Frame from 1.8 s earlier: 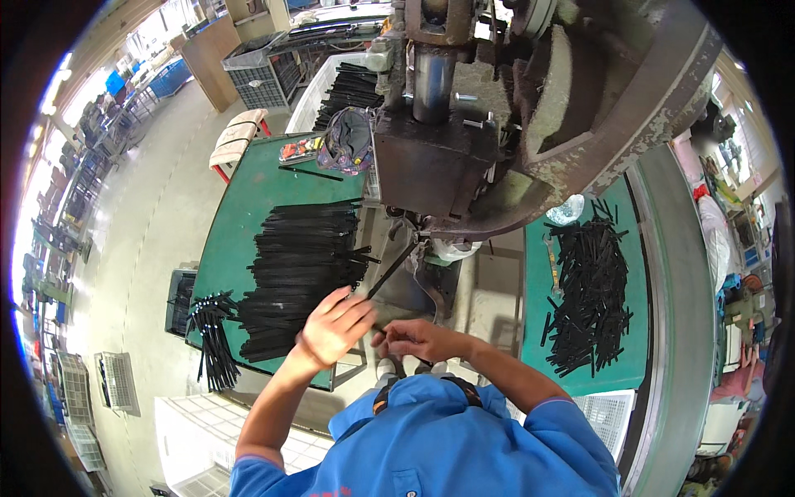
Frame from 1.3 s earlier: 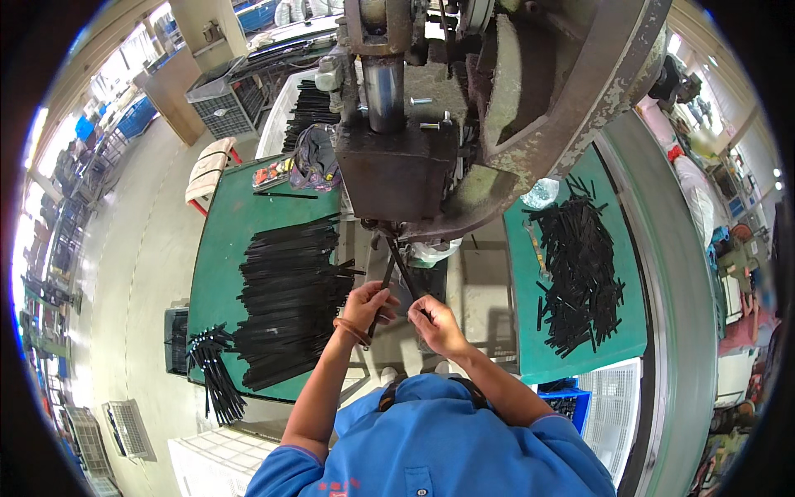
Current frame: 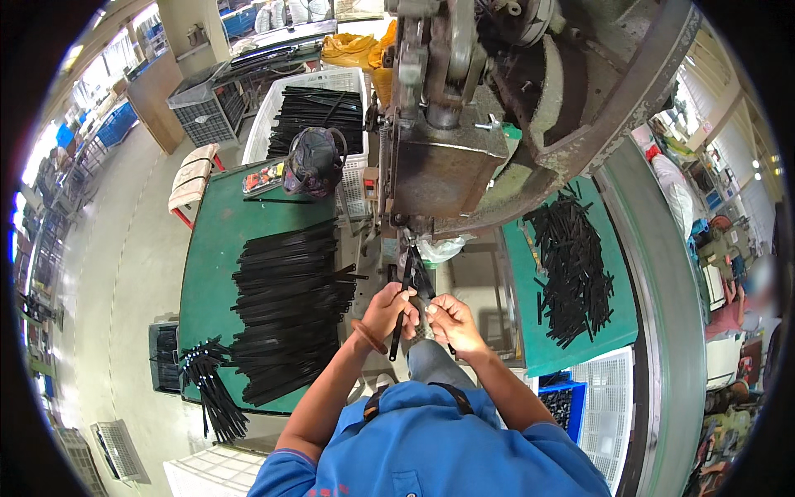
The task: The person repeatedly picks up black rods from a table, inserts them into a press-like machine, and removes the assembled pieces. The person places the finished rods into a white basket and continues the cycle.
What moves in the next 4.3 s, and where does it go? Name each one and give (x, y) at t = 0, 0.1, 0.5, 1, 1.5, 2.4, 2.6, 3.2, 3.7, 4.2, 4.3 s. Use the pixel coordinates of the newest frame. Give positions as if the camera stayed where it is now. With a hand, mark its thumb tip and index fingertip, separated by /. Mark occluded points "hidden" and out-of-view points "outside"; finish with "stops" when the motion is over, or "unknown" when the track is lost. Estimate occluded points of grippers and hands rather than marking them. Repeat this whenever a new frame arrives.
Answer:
pair of long black rods: (410, 286) (410, 286) (407, 293) (410, 298) (394, 299) (397, 300) (392, 300) (400, 298) (405, 296) stops
short black strip: hidden hidden hidden hidden hidden hidden hidden (562, 304) (454, 273) (420, 263) (418, 263)
short black strip: hidden hidden hidden hidden hidden hidden hidden hidden (461, 281) (433, 272) (434, 277)
left hand: (408, 290)/(414, 292) (407, 289)/(414, 290) (402, 281)/(414, 289) (405, 289)/(415, 295) (392, 289)/(395, 292) (391, 288)/(395, 297) (390, 289)/(393, 298) (396, 289)/(399, 297) (404, 286)/(409, 293) stops
right hand: (431, 305)/(431, 309) (432, 306)/(432, 309) (431, 348)/(431, 348) (443, 343)/(443, 342) (402, 240)/(404, 245) (544, 316)/(551, 316) (554, 308)/(556, 311) (548, 311)/(552, 317) (448, 281)/(451, 286) (424, 271)/(423, 278) (426, 274)/(426, 285)

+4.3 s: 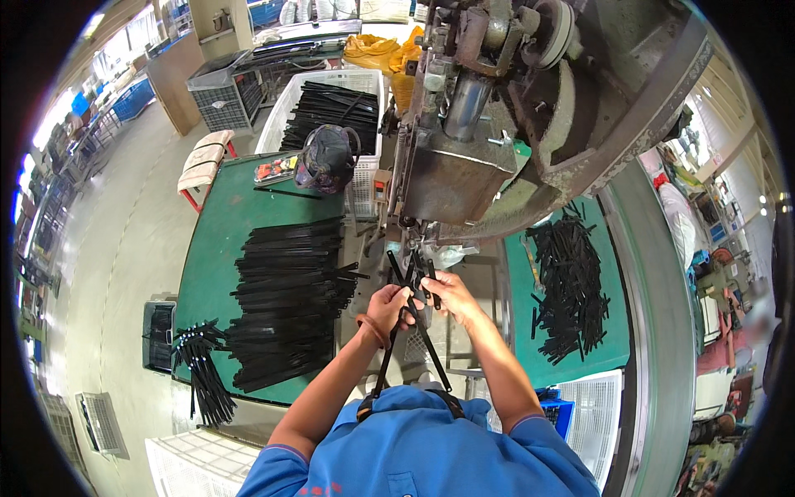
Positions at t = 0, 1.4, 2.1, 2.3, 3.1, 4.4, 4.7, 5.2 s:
pair of long black rods: (405, 296) (344, 325) (350, 340) (374, 331) (412, 304) (430, 295) (349, 337) (259, 428)
short black strip: (420, 268) (358, 280) (358, 293) (392, 288) (443, 276) (462, 262) (375, 314) (237, 388)
short black strip: (434, 283) (410, 267) (399, 268) (399, 268) (399, 268) (395, 263) (316, 335) (212, 429)
left hand: (408, 289)/(411, 295) (342, 315)/(351, 318) (343, 331)/(353, 334) (372, 326)/(381, 328) (412, 300)/(419, 306) (431, 288)/(438, 292) (346, 318)/(349, 309) (255, 432)/(253, 409)
right hand: (426, 279)/(425, 290) (408, 266)/(406, 277) (414, 241)/(418, 236) (418, 230)/(422, 228) (447, 239)/(442, 250) (443, 328)/(438, 339) (370, 357)/(369, 350) (311, 284)/(306, 271)

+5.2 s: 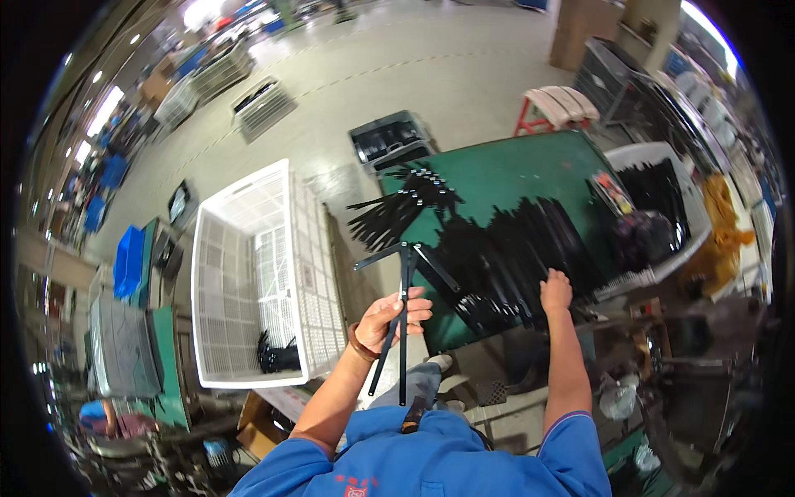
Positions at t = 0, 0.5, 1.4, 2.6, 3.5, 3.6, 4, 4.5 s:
pair of long black rods: (402, 304) (400, 266) hidden hidden hidden hidden hidden hidden
pair of long black rods: hidden hidden (553, 343) (583, 391) (573, 400) (575, 401) (588, 395) (591, 393)
short black strip: (436, 267) (429, 232) hidden hidden hidden hidden hidden hidden
left hand: (399, 303)/(418, 289) (398, 259)/(417, 253) (535, 290)/(541, 290) (601, 385)/(599, 388) (593, 387)/(586, 392) (585, 388)/(579, 391) stops
right hand: (542, 284)/(550, 274) (547, 293)/(554, 291) (551, 368)/(550, 364) (614, 404)/(620, 398) (605, 393)/(600, 394) (609, 395)/(605, 395) (614, 384)/(608, 388) (596, 400)/(589, 404)

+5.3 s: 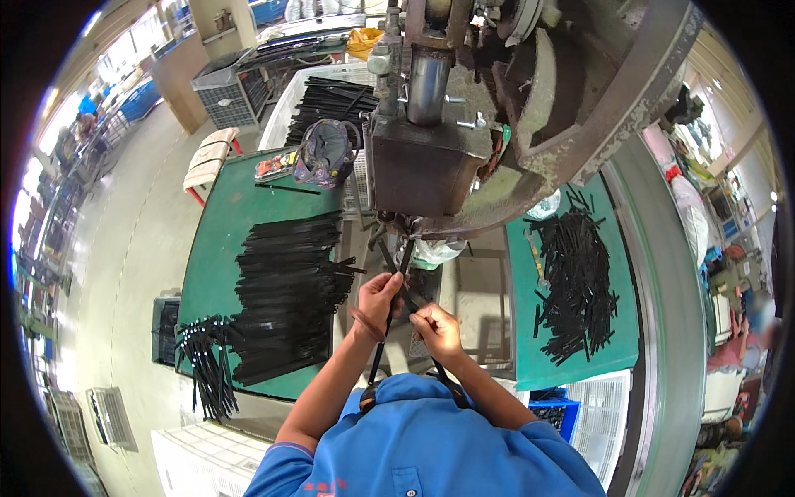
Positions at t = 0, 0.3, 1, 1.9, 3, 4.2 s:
pair of long black rods: (401, 288) (400, 289) (385, 297) (382, 294) (400, 291) (328, 319)
short black strip: hidden hidden hidden hidden (420, 268) (343, 270)
short black strip: hidden hidden hidden hidden (434, 273) (405, 266)
left hand: (399, 272)/(406, 276) (397, 278)/(404, 283) (385, 281)/(387, 291) (382, 283)/(384, 292) (400, 284)/(402, 290) (325, 310)/(331, 318)
right hand: (414, 316)/(417, 321) (419, 320)/(424, 320) (388, 244)/(385, 237) (542, 302)/(549, 303) (432, 270)/(434, 281) (404, 252)/(404, 267)

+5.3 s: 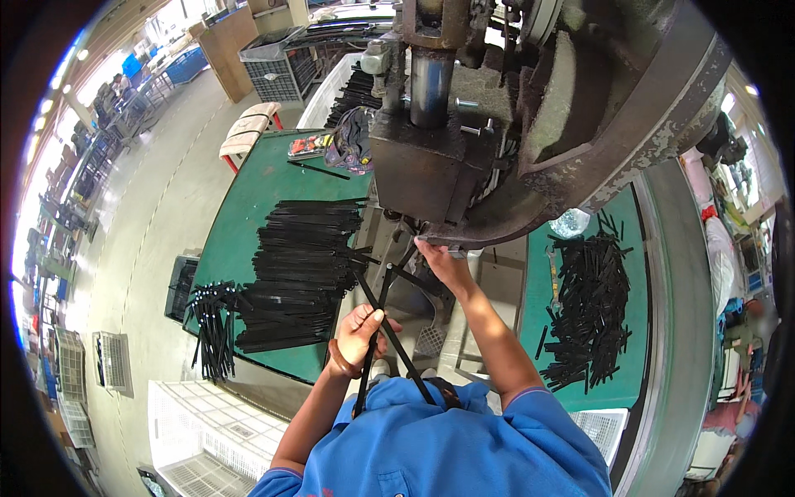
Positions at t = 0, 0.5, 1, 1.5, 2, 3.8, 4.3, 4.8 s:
pair of long black rods: (378, 316) (429, 283) (427, 288) (428, 289) (381, 306) hidden hidden hidden
short black strip: (416, 281) (474, 265) (465, 271) (463, 270) (411, 260) hidden hidden hidden
short black strip: (402, 261) (402, 261) (401, 262) (399, 260) (349, 269) hidden hidden hidden
left hand: (381, 312)/(382, 321) (432, 282)/(432, 289) (431, 286)/(431, 293) (433, 283)/(434, 293) (388, 304)/(381, 295) (382, 303)/(393, 310) (412, 265)/(424, 266) (414, 257)/(422, 259)
right hand: (416, 245)/(420, 239) (460, 304)/(450, 309) (434, 332)/(427, 338) (437, 330)/(429, 339) (385, 336)/(383, 339) (465, 239)/(461, 241) (462, 221)/(463, 215) (434, 251)/(434, 241)

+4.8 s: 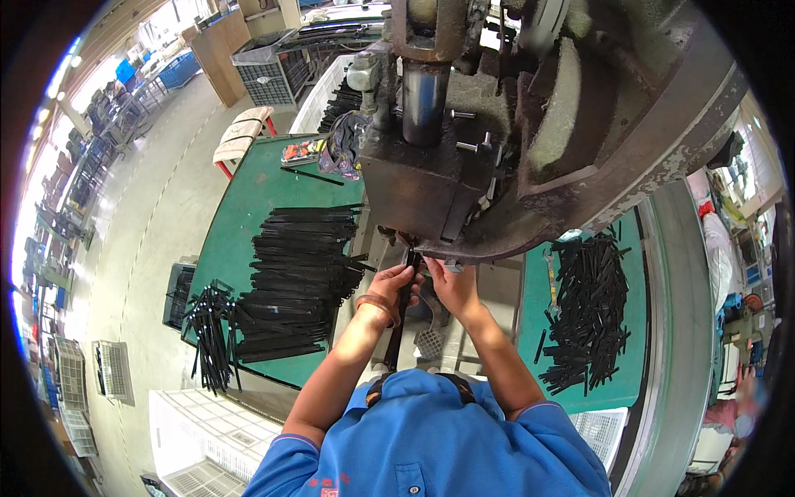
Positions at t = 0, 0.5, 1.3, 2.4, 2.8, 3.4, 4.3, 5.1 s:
pair of long black rods: (402, 302) (407, 303) (409, 290) (392, 294) (397, 300) (396, 300) (384, 298) (398, 302)
left hand: (409, 268)/(417, 269) (412, 279)/(417, 281) (392, 312)/(397, 314) (390, 287)/(400, 290) (397, 285)/(407, 298) (398, 286)/(402, 296) (387, 284)/(390, 295) (398, 291)/(406, 297)
right hand: (429, 261)/(429, 251) (431, 247)/(435, 240) (421, 266)/(422, 275) (407, 333)/(410, 343) (448, 238)/(449, 228) (419, 259)/(418, 252) (548, 333)/(556, 330) (436, 281)/(435, 278)

